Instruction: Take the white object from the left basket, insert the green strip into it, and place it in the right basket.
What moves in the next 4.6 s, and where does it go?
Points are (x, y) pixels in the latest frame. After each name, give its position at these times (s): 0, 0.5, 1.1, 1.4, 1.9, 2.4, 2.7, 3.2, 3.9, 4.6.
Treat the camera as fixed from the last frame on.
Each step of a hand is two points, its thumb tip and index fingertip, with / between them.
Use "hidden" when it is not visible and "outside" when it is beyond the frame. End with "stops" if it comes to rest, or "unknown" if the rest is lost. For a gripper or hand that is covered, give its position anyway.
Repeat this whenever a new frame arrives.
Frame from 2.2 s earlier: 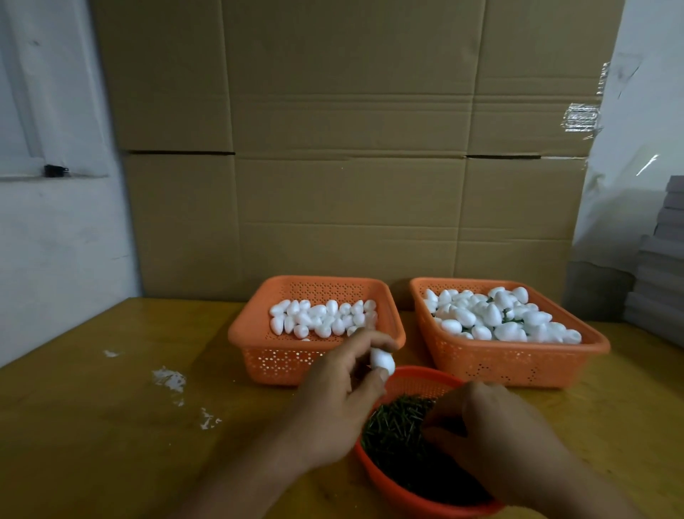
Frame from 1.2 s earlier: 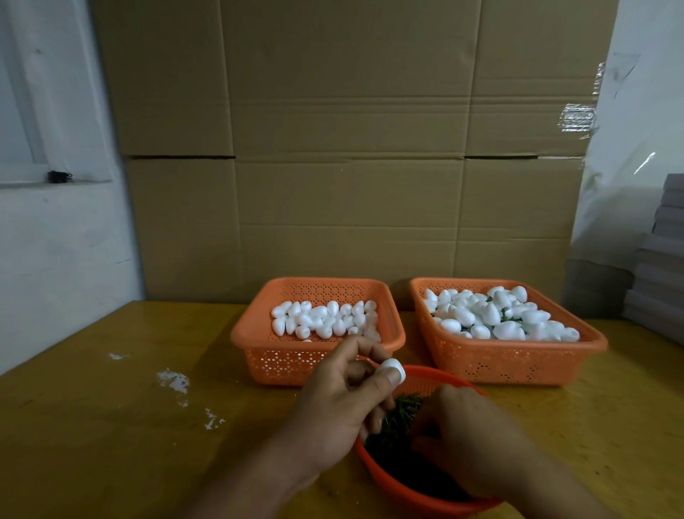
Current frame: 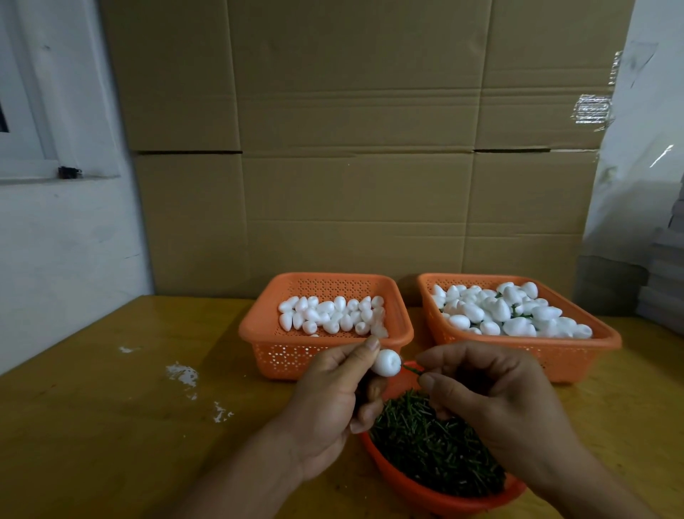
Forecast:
white foam bud: (387, 363) (390, 368) (394, 372) (393, 371) (393, 372) (395, 359) (391, 355) (401, 347) (493, 298) hidden
green stem strip: (413, 369) (407, 373) (407, 380) (405, 378) (403, 380) hidden hidden hidden hidden hidden
left hand: (380, 345)/(398, 369) (383, 347)/(400, 373) (391, 352)/(401, 372) (390, 352)/(404, 371) (392, 354)/(402, 369) (407, 373)/(411, 356) (405, 363)/(407, 374) (409, 362)/(420, 351) (415, 378)/(425, 381) (407, 370)/(405, 393)
right hand: (424, 386)/(414, 366) (424, 390)/(409, 372) (411, 391)/(407, 388) (412, 389)/(409, 389) (402, 394)/(402, 389) (409, 388)/(403, 390) (405, 388)/(398, 387) (412, 377)/(404, 381) (487, 306)/(505, 314) (505, 305)/(507, 330)

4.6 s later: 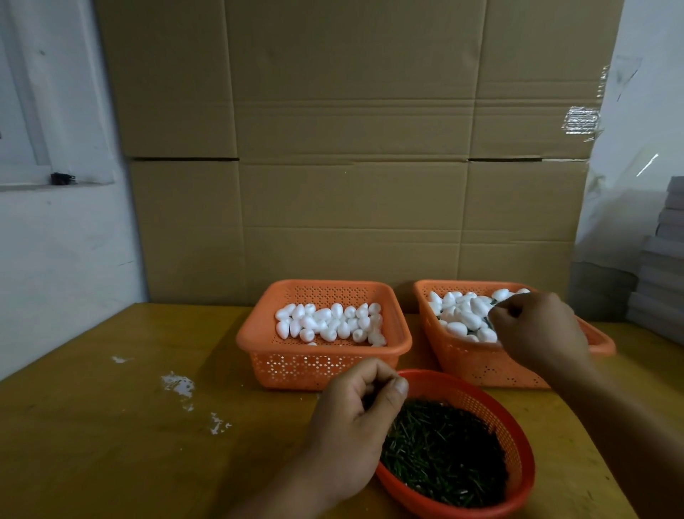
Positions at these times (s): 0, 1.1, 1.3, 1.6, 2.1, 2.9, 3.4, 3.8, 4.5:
white foam bud: hidden hidden hidden hidden hidden (372, 316) (395, 366) (389, 362) (378, 362)
left hand: (409, 380)/(407, 403) (317, 343)/(305, 316) (317, 343)/(316, 314) (320, 346)/(319, 327) (321, 344)/(315, 334) (375, 330)/(372, 308) (406, 396)/(413, 356) (390, 353)/(403, 368) (374, 341)/(394, 363)
right hand: (502, 313)/(505, 338) (451, 397)/(449, 406) (451, 399)/(451, 406) (444, 400)/(444, 409) (443, 399)/(445, 410) (433, 432)/(431, 432) (409, 446)/(405, 418) (418, 448)/(407, 431) (422, 426)/(437, 426)

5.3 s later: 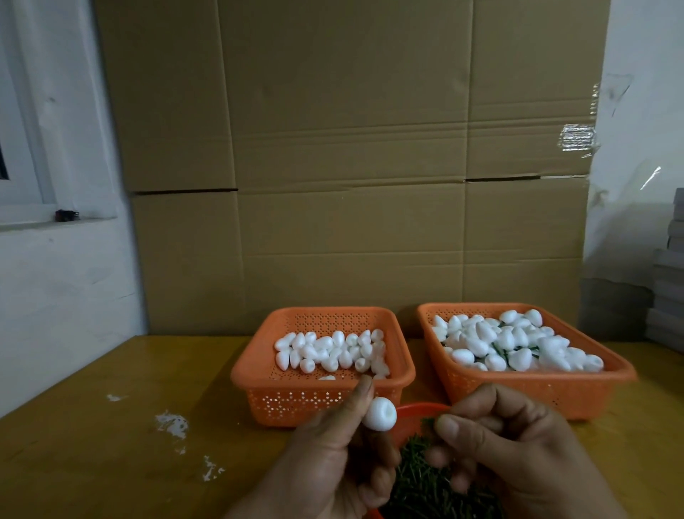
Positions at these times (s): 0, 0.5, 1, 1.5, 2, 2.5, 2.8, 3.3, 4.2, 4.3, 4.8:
white foam bud: hidden hidden (387, 423) (398, 411) (410, 397) (409, 401) (426, 370) (502, 315) hidden hidden hidden
green stem strip: (427, 422) (413, 422) (405, 426) hidden hidden hidden hidden hidden hidden hidden hidden
right hand: (455, 490)/(445, 444) (415, 468)/(416, 444) (413, 470)/(407, 447) (407, 442)/(401, 422) (415, 446)/(398, 441) (414, 444)/(398, 448) (429, 402)/(420, 410) (514, 330)/(515, 352) (496, 321)/(494, 341) (499, 331)/(485, 344) (477, 396)/(465, 404)

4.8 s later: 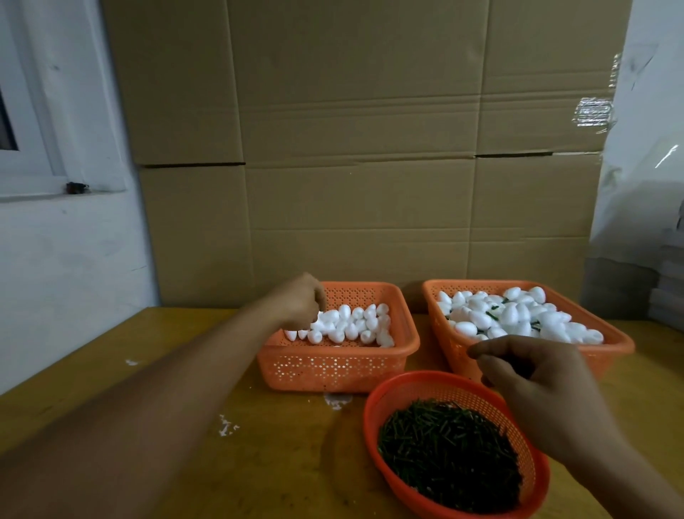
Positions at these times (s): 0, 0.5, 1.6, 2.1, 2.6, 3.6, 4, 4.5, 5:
white foam bud: hidden hidden (389, 307) (409, 363) (391, 368) (385, 359) (386, 365) (390, 369) (397, 376)
green stem strip: hidden hidden hidden hidden hidden (434, 371) (411, 380) stops
left hand: (309, 306)/(322, 315) (344, 348)/(347, 332) (390, 316)/(400, 299) (408, 344)/(424, 361) (394, 337)/(399, 360) (389, 333)/(393, 362) (393, 333)/(397, 371) (394, 339)/(394, 383) (403, 349)/(396, 388)
right hand: (479, 361)/(468, 367) (472, 370)/(460, 376) (463, 380)/(452, 382) (446, 409)/(437, 406) (418, 460)/(429, 443) (436, 388)/(435, 393) (426, 401)/(414, 384) (417, 396)/(410, 394) (417, 404)/(409, 390)

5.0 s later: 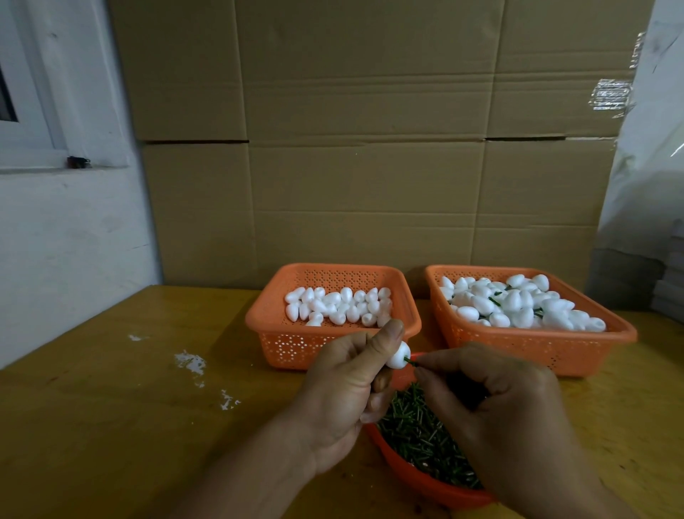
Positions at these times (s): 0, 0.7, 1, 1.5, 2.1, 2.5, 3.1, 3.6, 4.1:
white foam bud: (399, 354) (401, 341) (406, 336) (402, 334) (429, 320) (472, 280) hidden hidden hidden
left hand: (406, 328)/(397, 367) (418, 337)/(415, 353) (419, 334)/(423, 348) (424, 339)/(417, 351) (419, 340)/(427, 331) (417, 360)/(421, 369) (414, 367)/(418, 375) (412, 362)/(382, 395) (360, 305)/(364, 328)
right hand: (418, 383)/(410, 369) (416, 371)/(411, 361) (424, 369)/(416, 361) (414, 375)/(408, 376) (434, 346)/(432, 355) (477, 295)/(476, 299) (501, 285)/(511, 298) (510, 281)/(502, 281) (463, 356)/(448, 351)

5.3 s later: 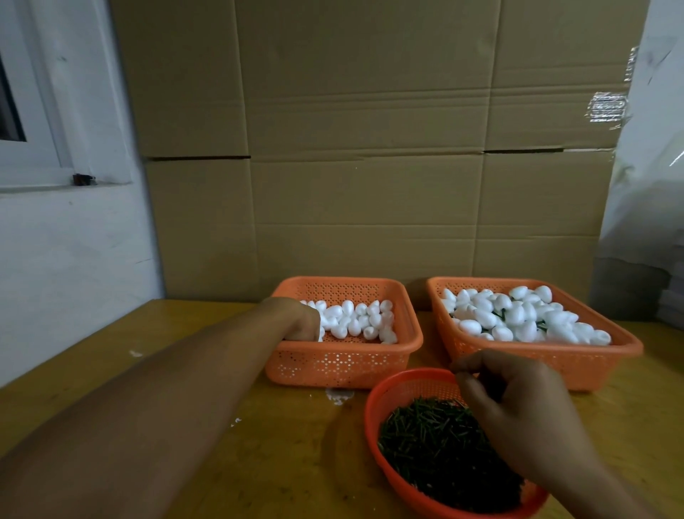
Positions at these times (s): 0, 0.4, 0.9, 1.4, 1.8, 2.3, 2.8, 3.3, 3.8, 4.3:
white foam bud: hidden (327, 329) (364, 308) (386, 367) (396, 375) (405, 371) (393, 372) (383, 371) (387, 374) (386, 377)
green stem strip: hidden hidden hidden hidden hidden hidden hidden (425, 371) (433, 366) (403, 383)
left hand: (318, 342)/(326, 320) (325, 337)/(335, 328) (367, 322)/(375, 306) (386, 382)/(405, 358) (399, 384)/(417, 346) (410, 377)/(427, 364) (391, 360)/(408, 373) (385, 355)/(397, 377) (387, 356)/(402, 376) (388, 355)/(403, 386)
right hand: (459, 378)/(449, 378) (459, 379)/(450, 377) (454, 381)/(445, 380) (443, 399)/(435, 394) (425, 443)/(424, 428) (433, 447)/(435, 432) (430, 442)/(442, 433) (425, 381)/(418, 392) (424, 390)/(425, 392) (419, 395)/(412, 374)

